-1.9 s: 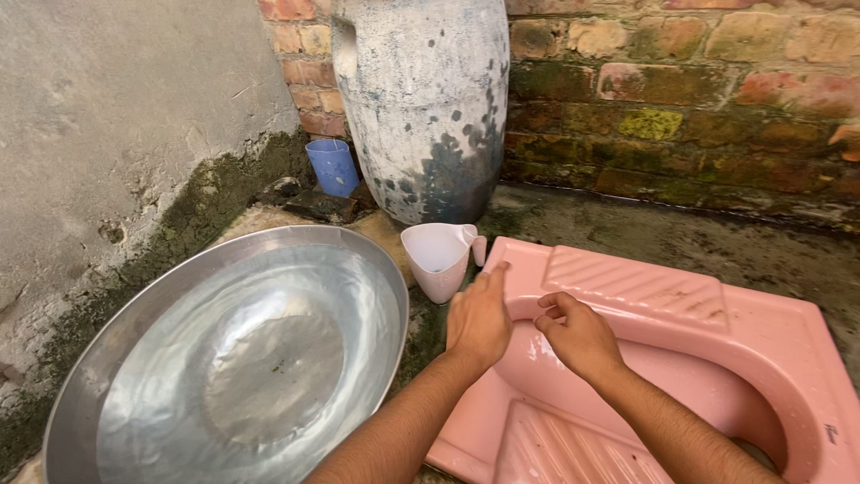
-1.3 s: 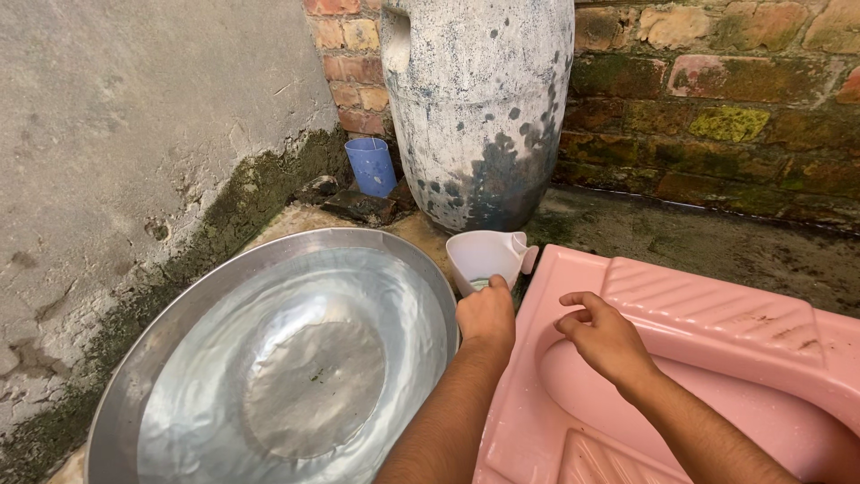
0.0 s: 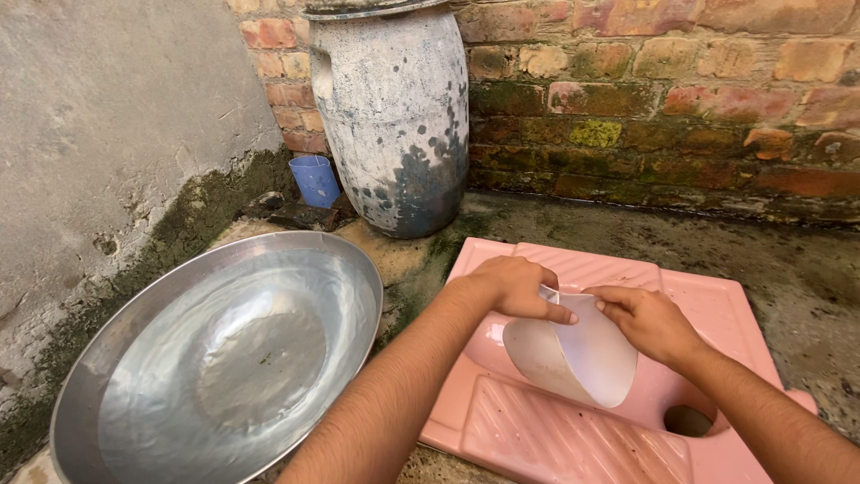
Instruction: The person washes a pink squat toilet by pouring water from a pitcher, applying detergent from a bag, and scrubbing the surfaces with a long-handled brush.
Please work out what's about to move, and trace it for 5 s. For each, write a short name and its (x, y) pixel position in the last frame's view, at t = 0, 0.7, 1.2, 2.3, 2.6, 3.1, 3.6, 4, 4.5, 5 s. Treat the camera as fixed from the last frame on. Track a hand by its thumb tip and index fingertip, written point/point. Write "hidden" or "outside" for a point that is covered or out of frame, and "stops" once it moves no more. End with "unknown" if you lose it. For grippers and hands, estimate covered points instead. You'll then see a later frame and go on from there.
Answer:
white plastic pitcher: (570, 350) (523, 310) (365, 269) (338, 313) (351, 272) (470, 261) (487, 270) (485, 267) (547, 262) (602, 268)
left hand: (569, 327)/(552, 289) (526, 291)/(518, 271) (365, 249)/(358, 246) (313, 286)/(314, 290) (312, 236)/(315, 236) (443, 209)/(442, 211) (470, 223)/(465, 230) (469, 225)/(466, 234) (530, 219)/(525, 228) (594, 223)/(588, 232)
right hand: (599, 306)/(589, 294) (560, 321)/(550, 289) (476, 299)/(473, 274) (452, 324)/(444, 285) (466, 317)/(457, 278) (534, 285)/(539, 272) (586, 300)/(583, 273) (609, 313)/(607, 288) (642, 320)/(641, 294) (681, 335)/(678, 311)

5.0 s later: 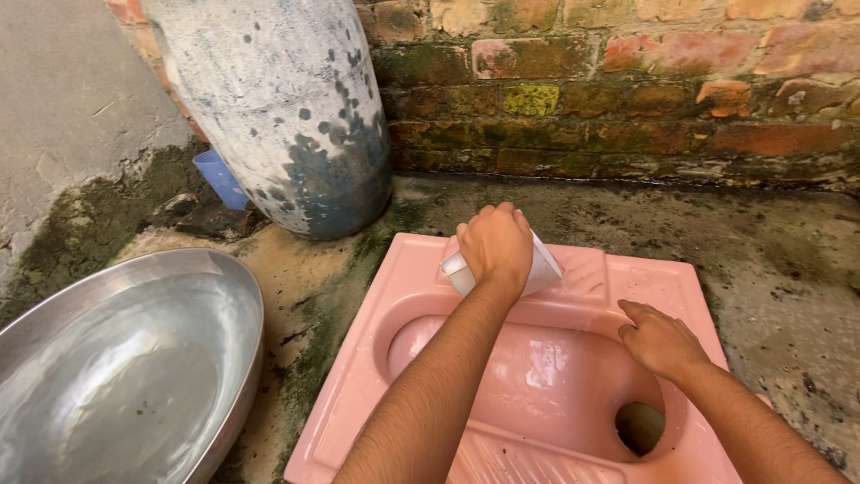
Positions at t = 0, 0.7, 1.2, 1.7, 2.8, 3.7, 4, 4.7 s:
white plastic pitcher: (527, 268) (651, 303) (621, 332) (668, 362) outside outside (541, 477) (428, 467)
left hand: (517, 211)/(513, 222) (648, 255)/(645, 249) (582, 292)/(576, 286) (686, 394)/(647, 342) (610, 464)/(611, 453) (461, 430)/(468, 435) (433, 437)/(437, 436) (373, 412)/(374, 406)
right hand: (627, 330)/(625, 299) (680, 348)/(679, 333) (670, 283)/(652, 340) (712, 353)/(692, 359) outside (528, 424)/(535, 400) (503, 416)/(515, 392) (382, 413)/(417, 396)

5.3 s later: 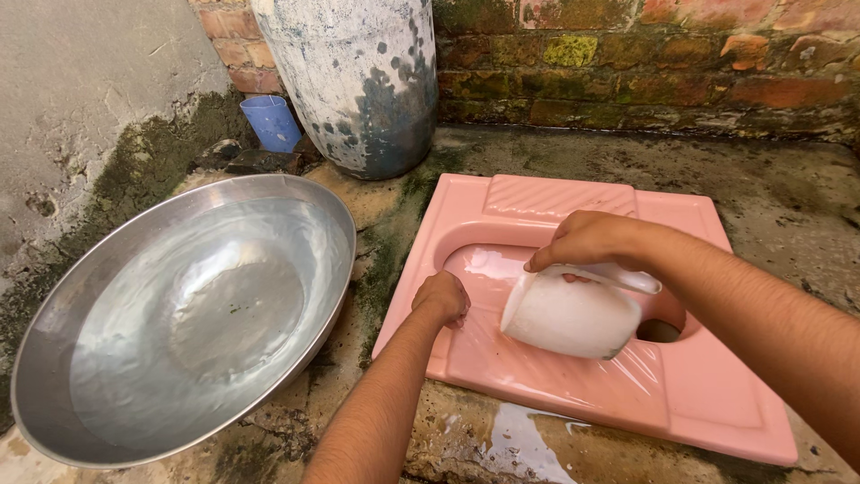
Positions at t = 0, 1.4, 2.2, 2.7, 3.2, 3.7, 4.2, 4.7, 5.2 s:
white plastic pitcher: (571, 313) (712, 245) (618, 157) (460, 176) (268, 206) (283, 243) (281, 245) (333, 162) (419, 241)
left hand: (458, 307)/(464, 311) (518, 256)/(516, 259) (573, 141)/(586, 182) (470, 159)/(434, 142) (339, 191)/(325, 169) (320, 265)/(311, 236) (258, 218)/(237, 222) (295, 136)/(281, 134) (423, 195)/(421, 185)
right hand: (531, 269)/(552, 273) (673, 214)/(707, 185) (563, 210)/(595, 145) (472, 255)/(473, 167) (393, 283)/(376, 206) (421, 283)/(409, 235) (430, 283)/(419, 240) (467, 280)/(453, 242) (506, 285)/(488, 254)

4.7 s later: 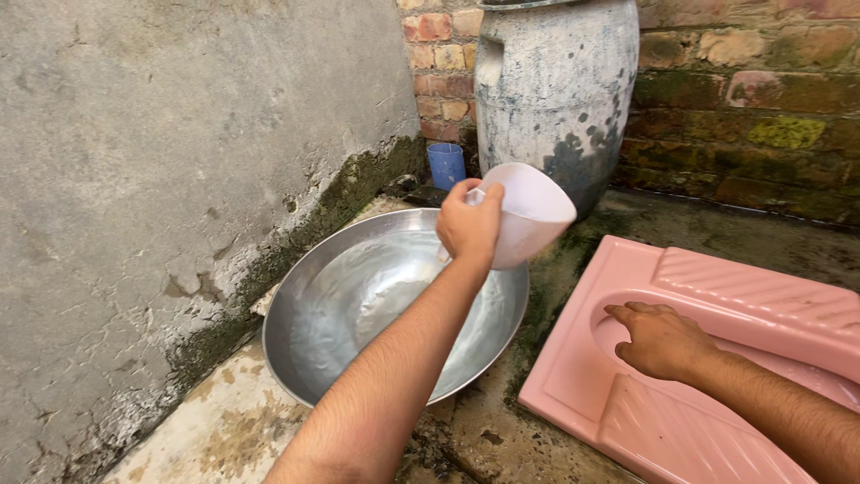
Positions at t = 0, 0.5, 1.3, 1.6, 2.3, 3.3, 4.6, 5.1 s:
white plastic pitcher: (520, 215) (590, 303) (619, 349) (680, 392) (856, 464) outside (835, 401) outside
left hand: (496, 190)/(479, 185) (606, 261)/(598, 249) (648, 316)/(644, 303) (729, 362)/(717, 343) outside outside (825, 319)/(822, 331) (690, 307)/(692, 306)
right hand: (626, 351)/(612, 309) (668, 368)/(647, 330) (680, 417)/(659, 388) (753, 462)/(731, 447) outside outside (848, 323)/(844, 351) outside

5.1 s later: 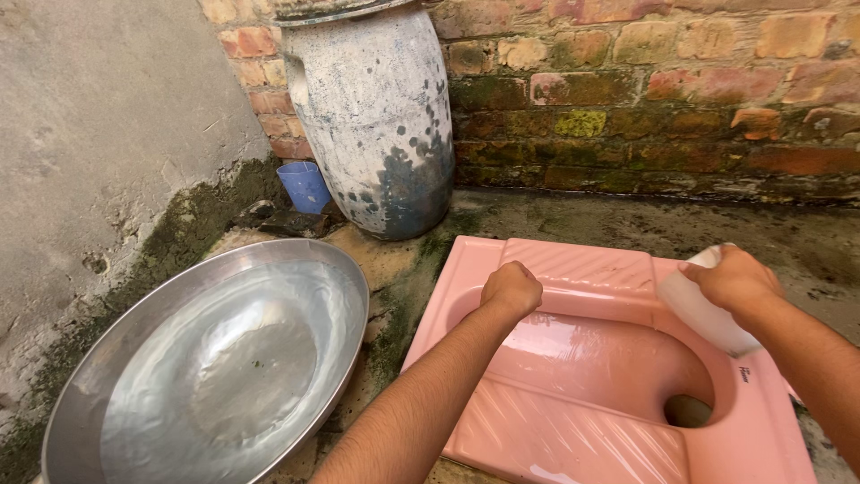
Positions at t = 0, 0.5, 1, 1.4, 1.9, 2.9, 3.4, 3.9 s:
white plastic pitcher: (707, 307) (584, 294) (623, 312) (571, 319) (540, 300) (733, 301) outside outside
left hand: (528, 290)/(532, 288) (486, 295)/(489, 294) (506, 297)/(503, 301) (537, 248)/(526, 278) (528, 238)/(526, 291) (719, 354)/(687, 290) (764, 375)/(720, 323) (776, 382)/(739, 325)
right hand: (682, 268)/(716, 260) (560, 294)/(572, 258) (575, 307)/(587, 277) (536, 294)/(551, 271) (519, 293)/(533, 254) (766, 297)/(758, 317) outside outside

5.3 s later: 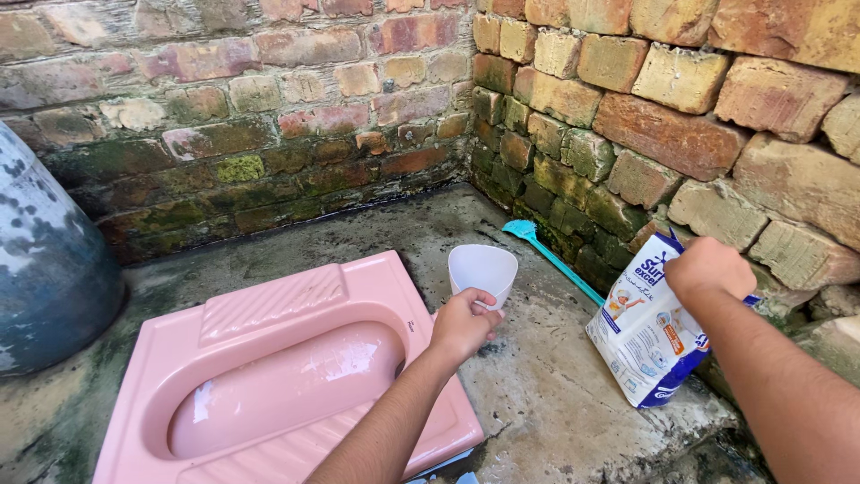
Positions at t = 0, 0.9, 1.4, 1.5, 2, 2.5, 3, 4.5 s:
Surf Excel detergent bag: (658, 325) (568, 336) (539, 333) (537, 334) (531, 344) (536, 348) (531, 355) (494, 412)
left hand: (501, 317)/(494, 308) (570, 367)/(570, 361) (530, 343)/(529, 339) (525, 339)/(526, 332) (524, 358)/(527, 352) (530, 381)/(533, 381) (512, 355)/(518, 345) (276, 440)/(279, 422)
right hand: (678, 268)/(694, 262) (582, 273)/(588, 276) (559, 274)/(579, 259) (541, 281)/(555, 254) (516, 333)/(527, 312) (522, 310)/(527, 307) (514, 297)/(536, 279) (298, 373)/(313, 355)

